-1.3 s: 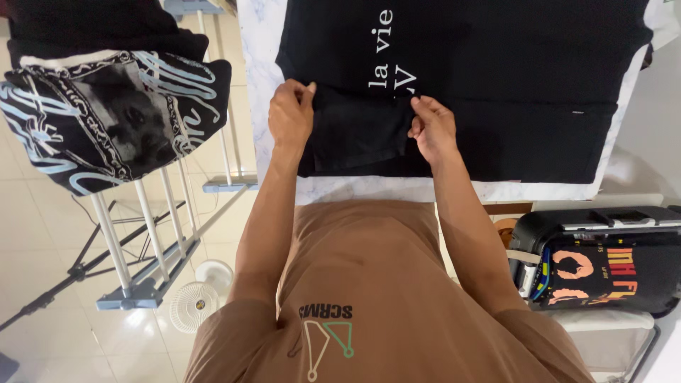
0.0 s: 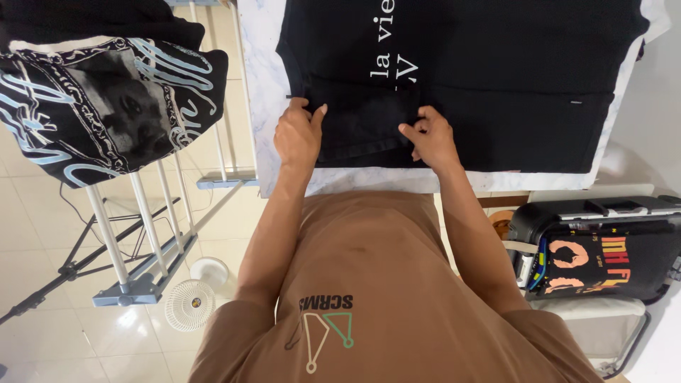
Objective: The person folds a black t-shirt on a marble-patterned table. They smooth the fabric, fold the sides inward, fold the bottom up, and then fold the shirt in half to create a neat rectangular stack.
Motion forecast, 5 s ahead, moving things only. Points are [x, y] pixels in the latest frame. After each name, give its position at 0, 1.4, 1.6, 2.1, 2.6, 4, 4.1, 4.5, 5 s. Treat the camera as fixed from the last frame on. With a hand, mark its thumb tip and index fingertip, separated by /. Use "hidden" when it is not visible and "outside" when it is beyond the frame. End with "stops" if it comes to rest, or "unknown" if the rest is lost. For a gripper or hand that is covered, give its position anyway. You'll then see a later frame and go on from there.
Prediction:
left hand: [323, 109]/[306, 108] [325, 131]/[307, 96] [322, 118]/[300, 102] [324, 88]/[309, 97] [317, 79]/[309, 92] [364, 105]/[353, 68] [360, 104]/[350, 66] [358, 101]/[349, 64] [382, 94]/[378, 59]
right hand: [403, 126]/[417, 114] [408, 140]/[435, 87] [424, 108]/[432, 97] [424, 78]/[424, 90] [423, 83]/[437, 107] [394, 105]/[403, 78] [406, 95]/[407, 75] [405, 74]/[421, 87] [418, 89]/[427, 81]

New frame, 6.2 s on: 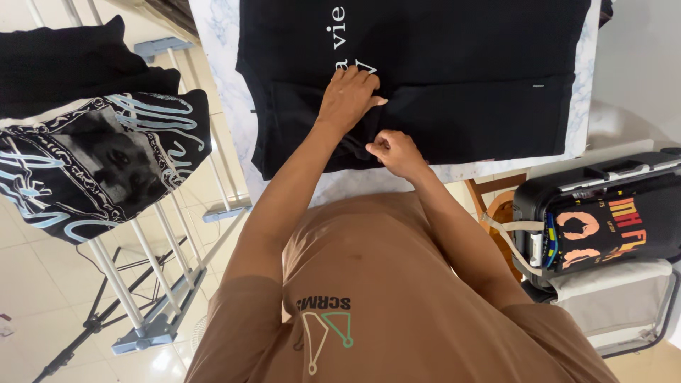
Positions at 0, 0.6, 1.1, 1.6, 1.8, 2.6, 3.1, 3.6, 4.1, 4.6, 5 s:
left hand: [385, 101]/[372, 88] [302, 150]/[285, 155] [281, 143]/[265, 136] [289, 86]/[276, 92] [280, 74]/[268, 75] [331, 116]/[318, 85] [326, 124]/[314, 94] [319, 130]/[307, 102] [312, 136]/[287, 111] [326, 162]/[293, 145] [366, 125]/[345, 100]
right hand: [368, 146]/[377, 150] [371, 142]/[379, 136] [371, 134]/[377, 128] [363, 94]/[372, 96] [364, 83]/[374, 79] [360, 115]/[367, 82] [451, 115]/[466, 90] [512, 119]/[540, 102] [522, 121]/[556, 101] [525, 125]/[559, 101] [555, 92]/[555, 76]

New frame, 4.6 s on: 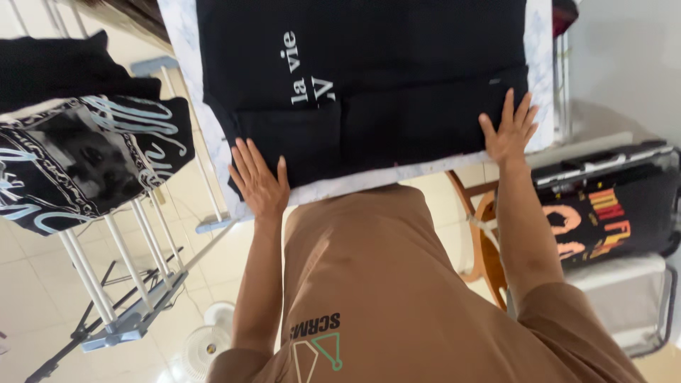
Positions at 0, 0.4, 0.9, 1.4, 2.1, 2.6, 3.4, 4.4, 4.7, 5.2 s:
black t-shirt with white "la vie" lettering: [367, 80] [372, 73] [378, 70] [388, 66] [388, 66] [395, 57] [388, 74] [397, 106] [394, 112] [389, 118]
left hand: [282, 158]/[248, 142] [319, 121]/[296, 96] [340, 107]/[320, 81] [342, 77]/[315, 52] [351, 11]/outside outside [307, 29]/[307, 29] [319, 150]/[270, 139] [319, 171]/[258, 167] [281, 194]/[232, 192]
right hand: [482, 115]/[514, 90] [507, 81]/[505, 65] [522, 64]/[521, 48] [434, 71]/[446, 40] [457, 7]/outside outside outside [568, 60]/[557, 58] [561, 87]/[554, 85] [554, 102]/[547, 99]

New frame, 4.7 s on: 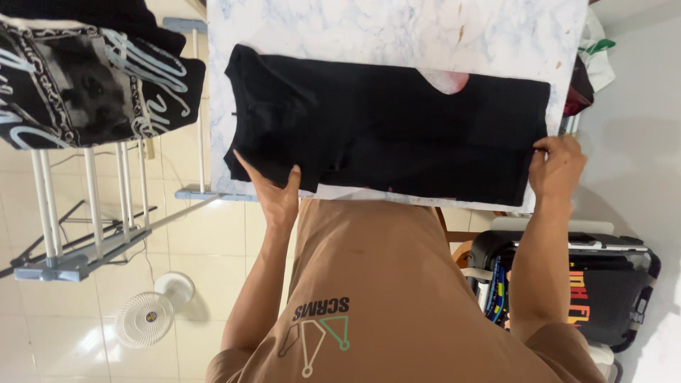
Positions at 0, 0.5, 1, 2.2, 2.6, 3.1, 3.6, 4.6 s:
black t-shirt with white "la vie" lettering: [385, 133] [380, 138] [394, 131] [405, 118] [392, 115] [377, 118] [376, 119] [386, 128]
left hand: [297, 170]/[238, 150] [255, 182]/[206, 167] [265, 52]/[244, 57] [251, 34]/[242, 28] [253, 57]/[244, 43] [335, 136]/[335, 127] [336, 143]/[334, 127] [277, 62]/[256, 36]
right hand: [544, 152]/[537, 149] [535, 164]/[530, 159] [544, 82]/[555, 89] [564, 90]/[580, 75] [541, 113]/[550, 99] [513, 146]/[511, 140] [519, 146]/[513, 142] [298, 82]/[290, 51]

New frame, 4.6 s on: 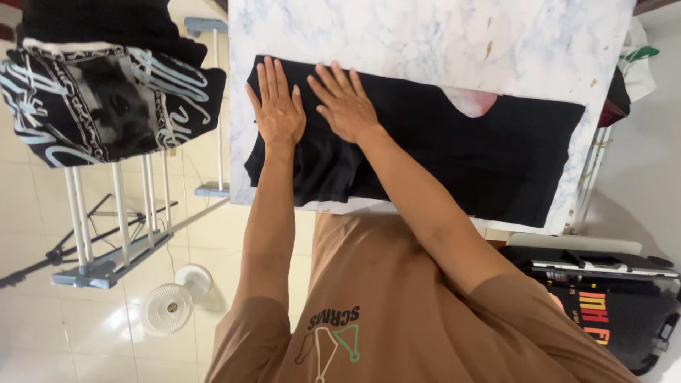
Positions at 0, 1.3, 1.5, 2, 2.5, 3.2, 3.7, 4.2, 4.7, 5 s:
black t-shirt with white "la vie" lettering: [413, 145] [413, 145] [413, 145] [406, 168] [401, 173] [399, 164] [395, 159] stops
left hand: [296, 89]/[275, 63] [299, 109]/[276, 84] [328, 148]/[311, 119] [329, 212]/[321, 175] [310, 204]/[305, 200] [280, 119]/[266, 136] [280, 107]/[268, 112] [275, 123]/[256, 112] [271, 124]/[262, 119] [265, 120]/[262, 115]
right hand: [317, 110]/[310, 78] [514, 136]/[545, 117] [507, 135]/[541, 119] [364, 195]/[346, 182] [343, 220]/[334, 205] [361, 125]/[362, 131] [358, 113]/[362, 120] [349, 113]/[361, 113] stops

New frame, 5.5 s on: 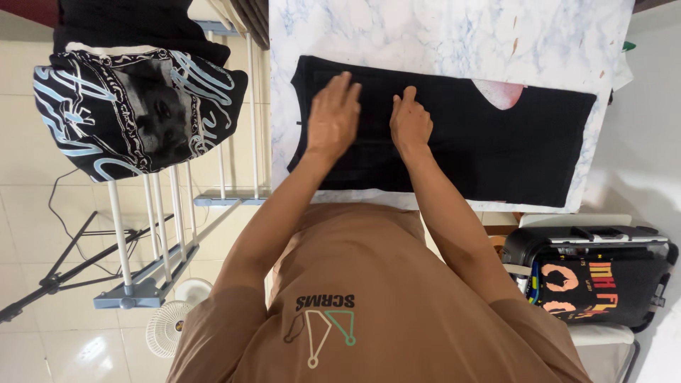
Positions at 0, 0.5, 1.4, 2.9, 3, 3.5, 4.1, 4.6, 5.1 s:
black t-shirt with white "la vie" lettering: [441, 135] [438, 132] [439, 123] [426, 106] [428, 107] [424, 110] [408, 118] [416, 118] [422, 118]
left hand: [355, 105]/[355, 83] [362, 109]/[359, 78] [349, 96]/[337, 62] [409, 93]/[397, 59] [421, 110]/[408, 75] [506, 174]/[505, 141] [546, 208]/[544, 172] [540, 203]/[539, 170] [547, 192]/[544, 170]
right hand: [395, 95]/[407, 95] [378, 108]/[387, 80] [379, 99]/[391, 71] [506, 122]/[533, 105] [511, 119]/[536, 101] [555, 149]/[580, 134] [533, 163]/[538, 165] [532, 161]/[546, 155] [538, 160]/[543, 157]

